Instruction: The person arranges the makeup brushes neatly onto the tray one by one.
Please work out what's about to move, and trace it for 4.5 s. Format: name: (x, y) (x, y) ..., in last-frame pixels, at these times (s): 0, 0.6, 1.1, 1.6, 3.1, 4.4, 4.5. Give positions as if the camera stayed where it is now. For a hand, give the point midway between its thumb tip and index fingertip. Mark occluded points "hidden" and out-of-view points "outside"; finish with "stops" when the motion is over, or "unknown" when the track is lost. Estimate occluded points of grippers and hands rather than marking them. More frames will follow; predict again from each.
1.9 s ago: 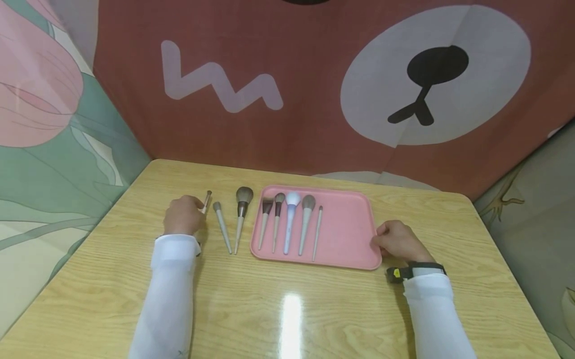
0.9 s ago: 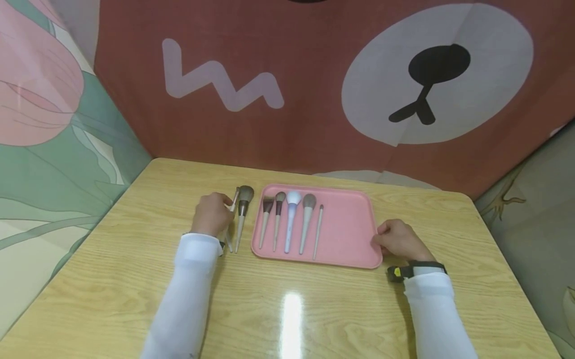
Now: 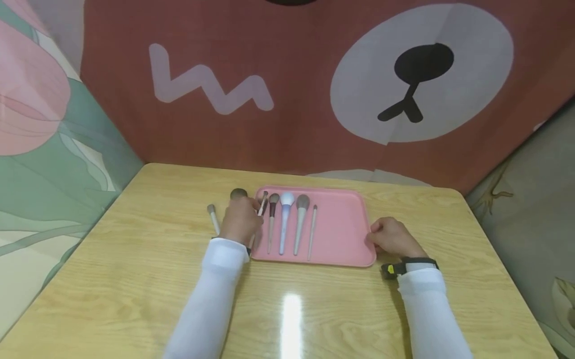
thin white brush with brown tip: (261, 212) (293, 215) (311, 218) (324, 221) hidden (321, 232) (321, 232)
left hand: (263, 214) (296, 215) (313, 221) (326, 226) (328, 224) (254, 203) (245, 203)

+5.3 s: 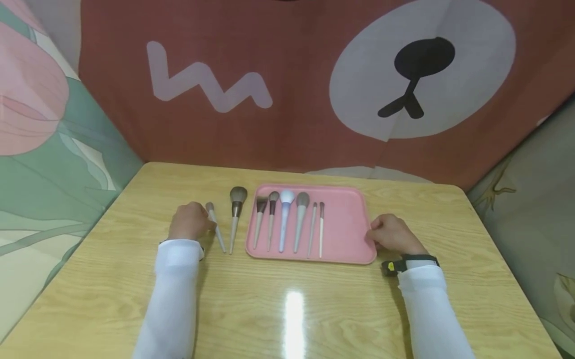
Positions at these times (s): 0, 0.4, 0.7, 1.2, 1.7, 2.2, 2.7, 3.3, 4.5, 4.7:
small grey makeup brush: (217, 228) (212, 227) (208, 226) (200, 221) (198, 221) (198, 220) (199, 220) (198, 220) (207, 210) (213, 210)
left hand: (212, 225) (210, 226) (207, 224) (203, 224) (201, 220) (201, 220) (201, 219) (200, 219) (210, 209) (215, 207)

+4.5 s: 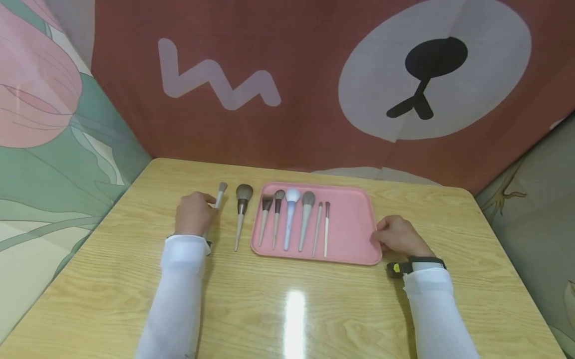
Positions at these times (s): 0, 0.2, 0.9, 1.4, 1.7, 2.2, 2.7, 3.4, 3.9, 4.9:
small grey makeup brush: (217, 205) (221, 205) (265, 208) (290, 210) (302, 213) (326, 218) (342, 216) hidden hidden (337, 230)
left hand: (216, 206) (222, 205) (270, 210) (292, 211) (303, 218) (326, 221) (347, 222) (344, 223) (344, 222) (298, 193)

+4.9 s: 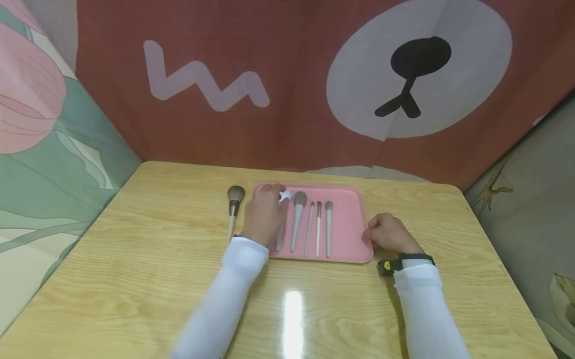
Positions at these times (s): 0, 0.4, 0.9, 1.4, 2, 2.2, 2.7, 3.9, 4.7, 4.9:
left hand: (288, 193) (251, 187) (232, 196) (235, 215) (233, 217) stops

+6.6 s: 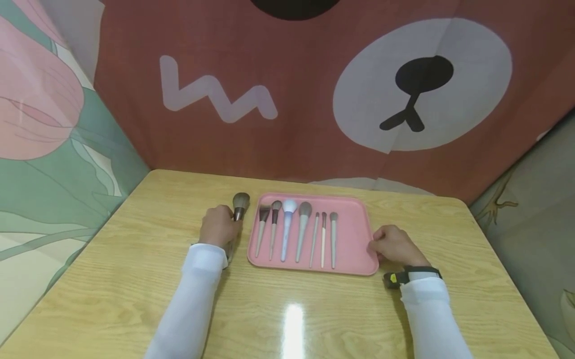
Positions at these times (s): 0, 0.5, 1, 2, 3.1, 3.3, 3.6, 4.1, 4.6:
large fluffy powder brush: (236, 224) (265, 222) (309, 218) (363, 225) (364, 227) (365, 227) (360, 228) stops
left hand: (238, 225) (268, 218) (310, 216) (361, 228) (362, 229) (363, 229) (366, 223) (310, 219) (267, 207)
right hand: (374, 247) (375, 247) (375, 246) (375, 245) (376, 245) (376, 245) (375, 245) (376, 247) (384, 231)

